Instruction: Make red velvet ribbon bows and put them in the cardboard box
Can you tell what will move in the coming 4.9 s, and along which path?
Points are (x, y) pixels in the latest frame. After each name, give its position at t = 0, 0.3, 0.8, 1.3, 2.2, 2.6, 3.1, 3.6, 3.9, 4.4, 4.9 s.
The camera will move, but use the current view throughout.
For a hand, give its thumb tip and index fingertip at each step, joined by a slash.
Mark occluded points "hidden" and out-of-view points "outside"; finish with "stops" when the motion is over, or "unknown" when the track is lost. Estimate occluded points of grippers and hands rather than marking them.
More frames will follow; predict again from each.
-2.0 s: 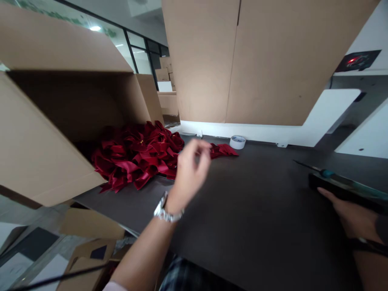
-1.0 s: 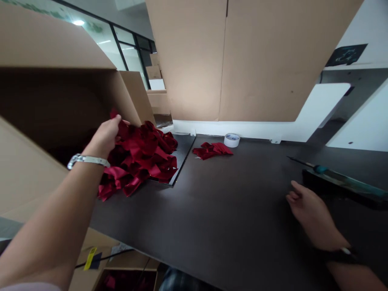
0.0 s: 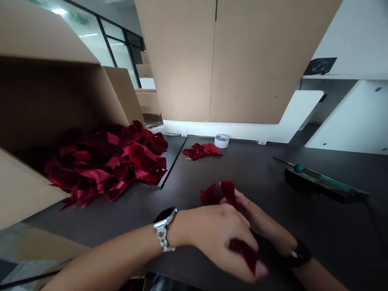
red velvet bow with gold tie: (221, 198) (209, 225) (233, 195) (225, 261) (219, 216) stops
short red velvet ribbon strip: hidden hidden hidden hidden (212, 147) (220, 149) (223, 182) (226, 191) (222, 188) stops
left hand: (262, 277)/(233, 262) outside (226, 202)/(220, 197) outside/(213, 260) (220, 156)/(222, 153) (217, 145)/(217, 148) (222, 175)/(216, 180) (226, 200)/(227, 187) (222, 186)/(220, 189) (226, 191)/(222, 189) (224, 191)/(223, 189)
right hand: (234, 192)/(219, 189) (224, 232)/(218, 226) (244, 197)/(243, 194) (253, 179)/(253, 196) (239, 182)/(240, 194) (240, 180)/(241, 190) (225, 187)/(226, 174) (229, 187)/(229, 184) (235, 180)/(230, 185) (226, 191)/(227, 192) (227, 190)/(230, 184)

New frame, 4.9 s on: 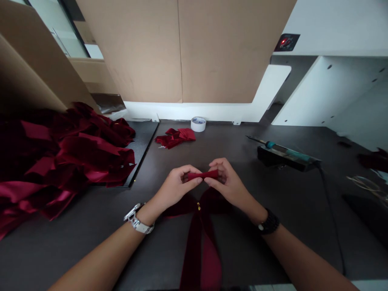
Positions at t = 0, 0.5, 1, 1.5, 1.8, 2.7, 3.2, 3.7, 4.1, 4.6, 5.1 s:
red velvet bow with gold tie: (199, 208) (199, 208) (199, 208) (199, 208) (199, 208) (199, 208) (200, 202) (200, 198) (200, 196) (201, 193) (202, 190)
short red velvet ribbon strip: (202, 175) (203, 175) (203, 174) (205, 172) (207, 173) (208, 171) (213, 175) (207, 183) (208, 183) (205, 179) (205, 176)
left hand: (203, 180)/(202, 178) (203, 179)/(201, 181) (201, 176)/(198, 177) (202, 174)/(198, 177) (203, 174)/(198, 177) (204, 174)/(200, 178) (194, 211)/(197, 199) (198, 194)/(200, 189) (203, 192)/(201, 188) (203, 196)/(199, 185) (201, 193)/(199, 183)
right hand: (206, 178)/(209, 172) (208, 174)/(211, 176) (208, 172)/(214, 174) (212, 167)/(217, 173) (214, 166)/(218, 169) (204, 178)/(202, 170) (211, 179)/(209, 175) (203, 193)/(204, 190) (203, 193)/(206, 189) (203, 184)/(201, 187) (203, 181)/(200, 183)

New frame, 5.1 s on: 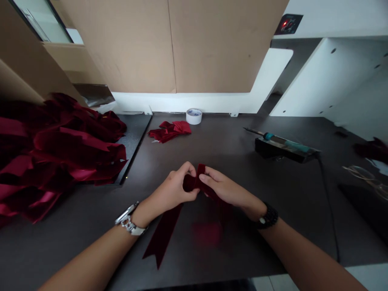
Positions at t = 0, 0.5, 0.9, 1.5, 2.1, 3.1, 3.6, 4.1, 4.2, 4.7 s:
red velvet bow with gold tie: (198, 186) (204, 189) (211, 195) (201, 185) (190, 179) (191, 176) (191, 183) stops
left hand: (197, 189)/(194, 179) (197, 189)/(201, 185) (202, 196)/(207, 192) (195, 183)/(199, 182) (193, 174)/(191, 178) (194, 171)/(190, 174) (198, 178)/(196, 179) (199, 177)/(194, 184) (199, 177)/(194, 183) (200, 183)/(197, 183)
right hand: (198, 176)/(195, 178) (198, 178)/(199, 180) (199, 184)/(196, 183) (209, 166)/(203, 168) (193, 193)/(191, 185) (195, 196)/(193, 186) (194, 185)/(198, 188) (197, 186)/(199, 193) (197, 187)/(198, 194) (195, 184)/(202, 185)

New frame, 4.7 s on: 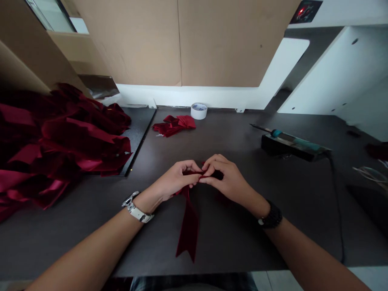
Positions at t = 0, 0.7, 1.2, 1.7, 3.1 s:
red velvet bow with gold tie: (196, 178) (200, 179) (201, 178) (201, 176) (180, 153)
teal soldering iron on black base: (291, 145) (291, 145) (291, 145) (291, 145) (299, 142)
left hand: (205, 178)/(201, 177) (205, 180)/(206, 178) (206, 179)/(200, 177) (206, 174)/(198, 175) (177, 149)/(173, 155)
right hand: (200, 178)/(206, 180) (203, 179)/(208, 174) (204, 172)/(211, 175) (205, 172)/(211, 173) (273, 141)/(283, 136)

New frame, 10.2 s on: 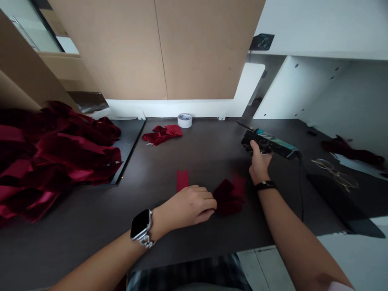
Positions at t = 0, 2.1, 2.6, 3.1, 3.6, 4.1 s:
teal soldering iron on black base: (268, 144) hidden hidden (269, 152) stops
red velvet bow with gold tie: hidden hidden (41, 133) (64, 142) (167, 159) (180, 151)
left hand: (213, 211)/(214, 213) (103, 205)/(101, 195) (32, 138)/(28, 136) (54, 103)/(69, 113) (170, 147)/(166, 135) (178, 170)/(184, 149)

